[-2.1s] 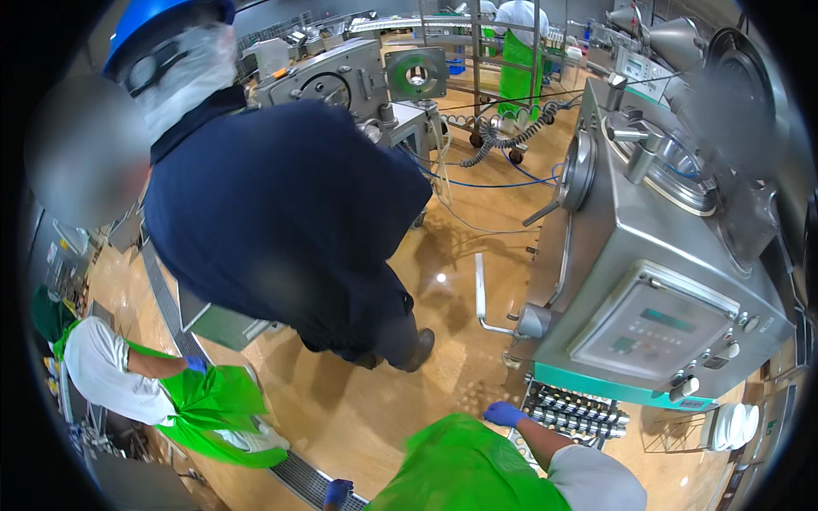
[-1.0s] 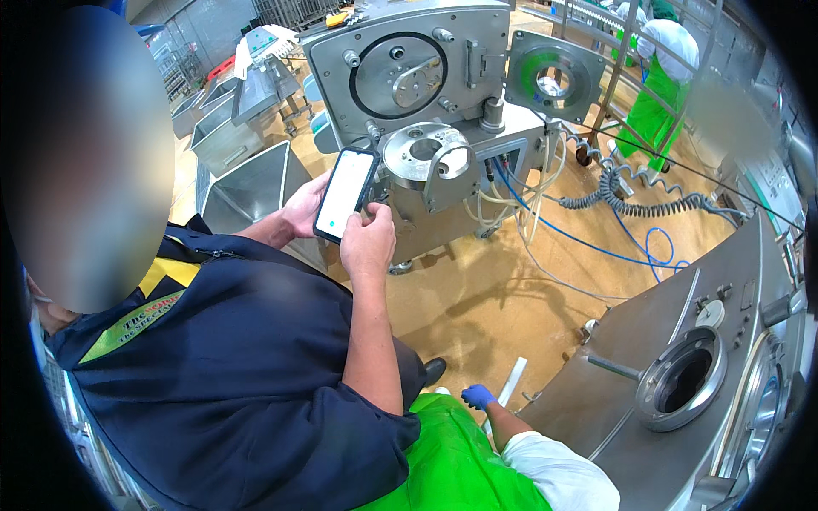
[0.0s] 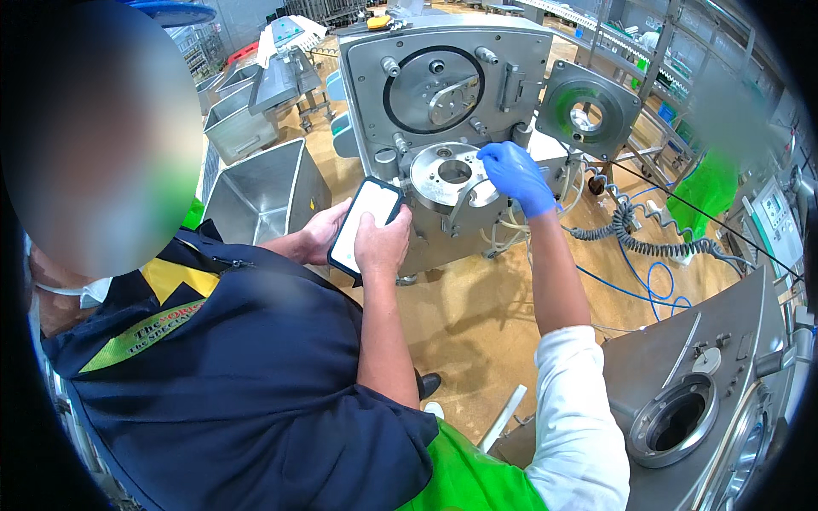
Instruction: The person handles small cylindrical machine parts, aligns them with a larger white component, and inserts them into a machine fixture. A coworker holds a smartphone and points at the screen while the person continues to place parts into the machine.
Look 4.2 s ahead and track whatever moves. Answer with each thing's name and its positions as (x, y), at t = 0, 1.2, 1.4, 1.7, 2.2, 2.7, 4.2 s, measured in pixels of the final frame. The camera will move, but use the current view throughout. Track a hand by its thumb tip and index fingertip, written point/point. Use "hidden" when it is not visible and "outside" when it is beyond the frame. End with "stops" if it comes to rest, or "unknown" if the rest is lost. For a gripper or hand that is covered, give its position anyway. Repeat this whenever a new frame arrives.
left hand: (351, 427)/(352, 425) (328, 498)/(331, 498) (330, 492)/(333, 493) (329, 482)/(332, 482) (337, 500)/(337, 494) (328, 494)/(330, 488) (321, 448)/(324, 462)
right hand: (489, 158)/(486, 158) (451, 159)/(449, 154) (467, 152)/(469, 148) (480, 180)/(482, 180) (471, 184)/(474, 179) (472, 178)/(476, 182) (470, 413)/(476, 419)

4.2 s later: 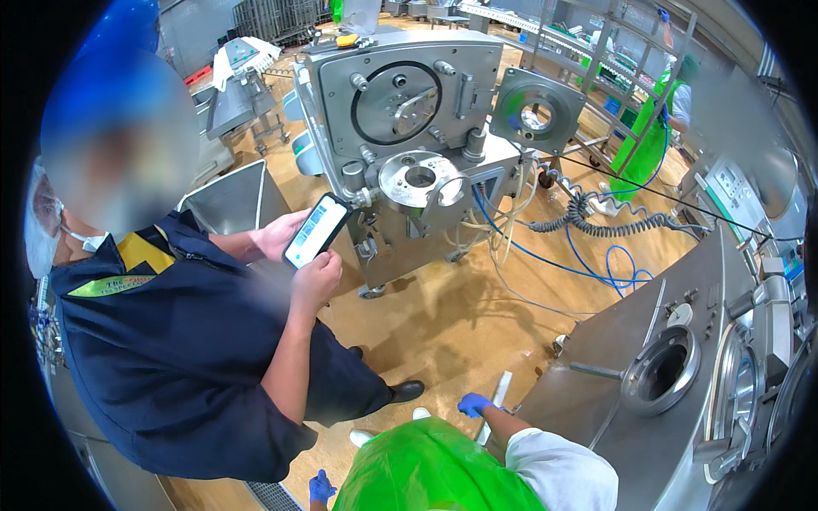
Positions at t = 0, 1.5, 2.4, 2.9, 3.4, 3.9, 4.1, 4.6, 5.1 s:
left hand: (321, 467)/(327, 481) (336, 491)/(340, 491) (333, 481)/(334, 480) (330, 478)/(331, 477) (324, 483)/(325, 483) (340, 510)/outside outside (321, 501)/(324, 500) (356, 432)/(360, 433)
right hand: (461, 408)/(467, 414) (456, 410)/(461, 415) (461, 412)/(463, 414) (465, 416)/(467, 417) (438, 389)/(442, 395) (374, 200)/(368, 207) (364, 192)/(359, 199) stops

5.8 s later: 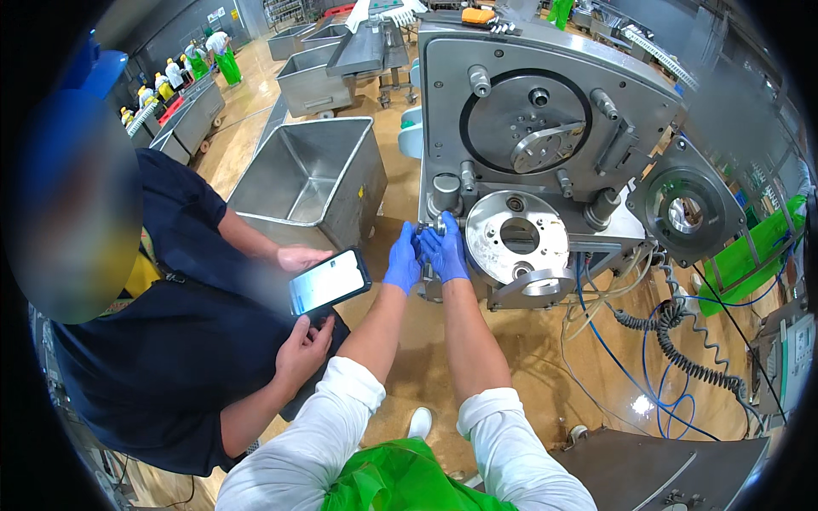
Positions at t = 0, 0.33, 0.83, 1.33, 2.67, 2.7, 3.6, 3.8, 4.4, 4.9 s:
white plastic hexagonal sleeve: hidden hidden hidden hidden (332, 435) (335, 434) (301, 316) (292, 314) (289, 341) (283, 360)
plain steel ring bushing: hidden hidden hidden hidden hidden hidden (302, 273) (291, 274) (291, 306) (305, 356)
steel bearing with dark inner ring: hidden hidden hidden hidden (389, 239) (389, 239) (319, 308) (317, 305) (312, 296) (304, 294)
left hand: (406, 224)/(419, 225) (416, 219)/(416, 216) (416, 221)/(417, 220) (408, 223)/(412, 224) (335, 425)/(341, 427) (338, 421)/(345, 422) (285, 279)/(306, 274) (274, 283)/(296, 276) (277, 312)/(290, 303) (290, 356)/(303, 312)
right hand: (445, 212)/(436, 218) (450, 212)/(438, 218) (436, 216)/(426, 222) (416, 230)/(410, 231) (373, 238)/(390, 223) (371, 242)/(390, 223) (292, 313)/(301, 260) (279, 330)/(280, 281) (309, 324)/(305, 277) (312, 318)/(286, 257)

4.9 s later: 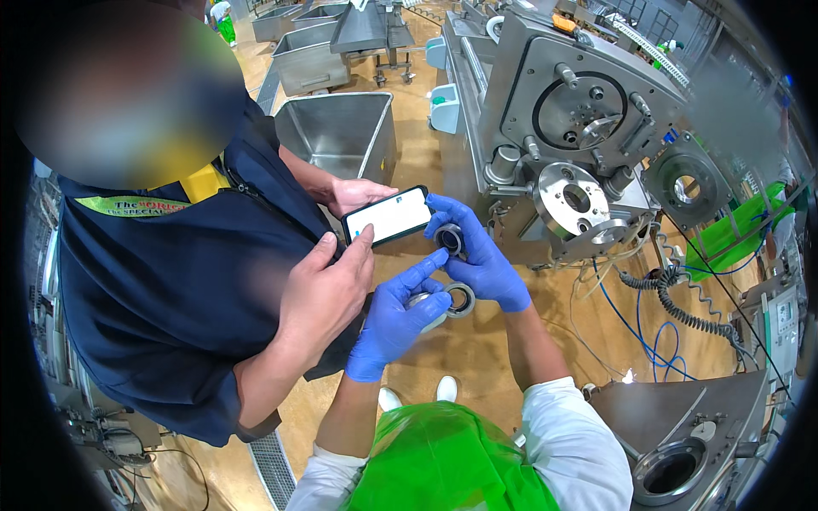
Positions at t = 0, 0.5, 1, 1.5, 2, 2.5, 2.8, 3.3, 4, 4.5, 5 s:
white plastic hexagonal sleeve: (427, 310) (432, 301) (428, 285) (432, 286) (436, 288) hidden hidden hidden (437, 351) (408, 361) (401, 380)
plain steel ring bushing: (458, 300) (448, 269) (423, 244) (416, 242) (409, 239) (400, 236) (400, 227) (412, 220) (467, 272) stops
steel bearing with dark inner ring: (449, 239) (463, 232) (490, 270) (495, 268) (499, 266) (504, 265) (512, 270) (512, 264) (514, 229) (511, 235) (525, 209)
left hand: (446, 302)/(442, 258) (423, 265)/(439, 241) (386, 260)/(417, 251) (378, 273)/(398, 263) (387, 273)/(405, 268) (372, 261)/(401, 252) (373, 233)/(405, 233) (388, 226)/(421, 225) (438, 328)/(447, 318) (409, 340)/(416, 330) (400, 361)/(408, 355)
right hand: (451, 264)/(432, 202) (461, 253)/(449, 190) (488, 271)/(450, 230) (452, 272)/(418, 251) (466, 269)/(438, 257) (510, 284)/(483, 249) (518, 293)/(493, 253) (508, 287)/(498, 238) (500, 244)/(515, 197) (496, 245)/(520, 206) (510, 219)/(530, 182)

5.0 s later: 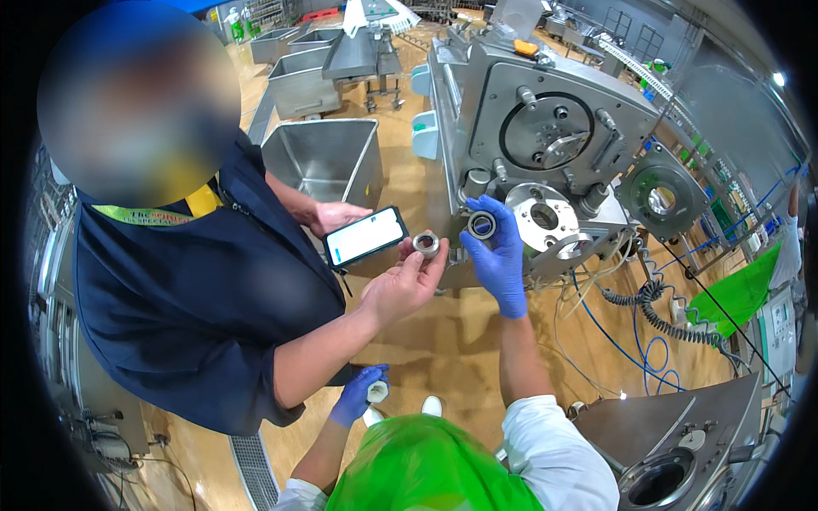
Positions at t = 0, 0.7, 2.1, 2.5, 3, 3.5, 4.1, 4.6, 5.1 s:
white plastic hexagonal sleeve: (377, 391) (349, 419) (350, 413) (376, 401) (370, 417) (374, 408) (368, 412) stops
steel bearing with dark inner ring: (481, 225) (463, 225) (480, 225) (538, 190) (541, 190) hidden hidden hidden hidden
left hand: (376, 373)/(384, 368) (350, 402)/(354, 399) (350, 399)/(353, 394) (378, 384)/(384, 381) (372, 400)/(375, 398) (376, 398)/(381, 395) (369, 395)/(375, 392) (369, 394)/(374, 391) (365, 404)/(370, 398)
right hand: (467, 235)/(485, 200) (446, 232)/(467, 206) (471, 222)/(478, 210) (539, 191)/(549, 198) (538, 196)/(540, 185) (539, 194)/(544, 191) (539, 195)/(542, 190) (540, 195)/(544, 191) (527, 178)/(536, 180)

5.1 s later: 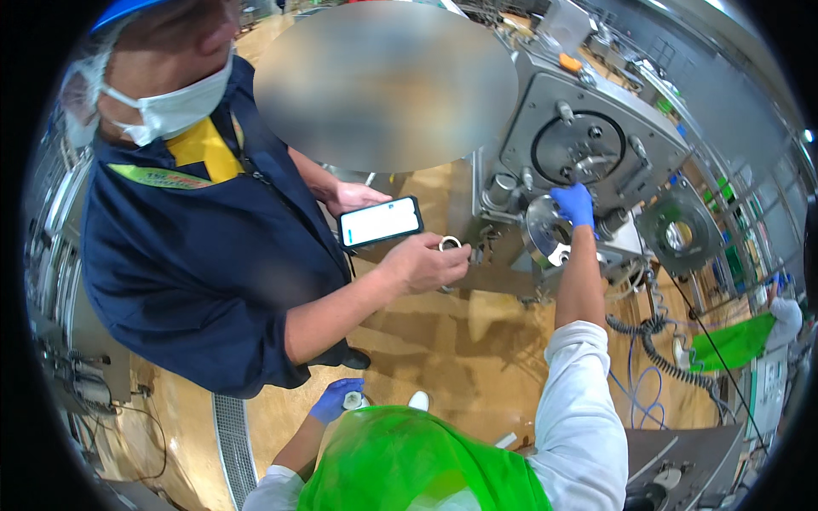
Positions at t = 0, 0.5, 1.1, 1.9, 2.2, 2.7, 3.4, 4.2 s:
white plastic hexagonal sleeve: (354, 401) (360, 405) (350, 420) (343, 407) (346, 413) (351, 412) stops
plain steel ring bushing: (450, 245) (450, 245) (449, 274) (562, 172) (523, 229) (503, 251) (485, 278) (486, 282)
steel bearing with dark inner ring: hidden (464, 254) (456, 258) hidden hidden hidden (496, 260) (494, 263)
left hand: (354, 391)/(360, 386) (364, 392)/(371, 389) (354, 404)/(361, 402) (347, 406)/(351, 393) (347, 397)/(354, 392) (354, 400)/(360, 392) (356, 393)/(365, 389) (360, 388)/(367, 388)
right hand: (548, 191)/(556, 195) (475, 254)/(460, 249) (471, 263)/(452, 252) (572, 172)/(564, 161) (539, 223)/(529, 207) (524, 243)/(510, 230) (506, 265)/(495, 250) (506, 267)/(494, 251)

